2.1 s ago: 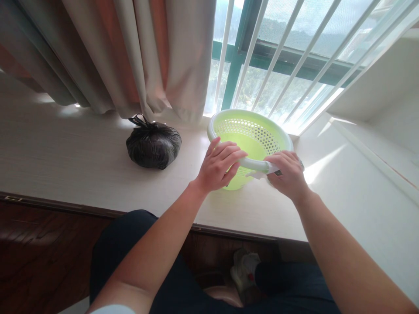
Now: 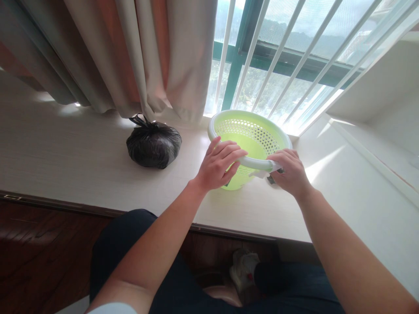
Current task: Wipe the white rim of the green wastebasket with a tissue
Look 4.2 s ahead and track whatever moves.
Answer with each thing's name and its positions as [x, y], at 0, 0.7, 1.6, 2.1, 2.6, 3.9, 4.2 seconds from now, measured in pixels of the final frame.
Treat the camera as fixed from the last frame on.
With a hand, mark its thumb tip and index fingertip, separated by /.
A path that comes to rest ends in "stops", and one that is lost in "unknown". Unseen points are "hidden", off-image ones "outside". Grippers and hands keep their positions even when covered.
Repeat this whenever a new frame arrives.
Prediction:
right hand: [268, 165]/[266, 164] [267, 165]/[267, 165] [268, 170]/[267, 168] [268, 171]/[266, 170] stops

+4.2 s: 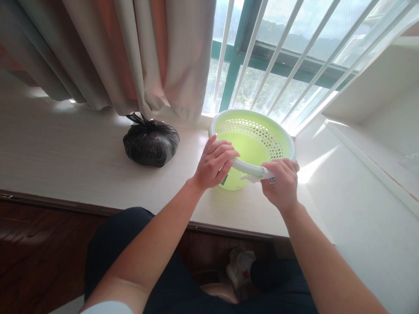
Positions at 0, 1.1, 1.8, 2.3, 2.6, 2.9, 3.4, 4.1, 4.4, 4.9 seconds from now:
green wastebasket with white rim: [249, 148] [250, 148] [247, 150] [239, 147] [240, 147] stops
white tissue: [261, 176] [262, 174] [258, 175] [250, 171] stops
left hand: [230, 161]/[239, 158] [232, 160]/[241, 157] [234, 154]/[237, 156] [246, 161]/[247, 156] [241, 160]/[244, 158] [238, 158]/[241, 161] stops
right hand: [263, 171]/[261, 172] [263, 169]/[263, 170] [260, 170]/[259, 170] [247, 169]/[246, 170] stops

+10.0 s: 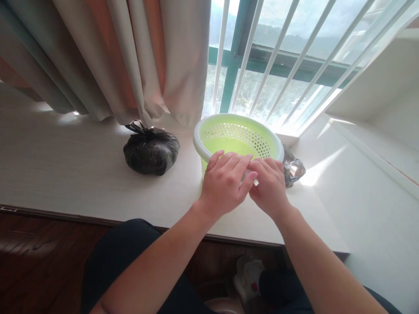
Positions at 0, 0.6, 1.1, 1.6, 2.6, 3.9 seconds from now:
white tissue: [254, 180] [254, 178] [253, 176] [253, 176] [253, 176] [239, 171]
left hand: [256, 173]/[253, 157] [249, 171]/[255, 157] [246, 170]/[254, 158] stops

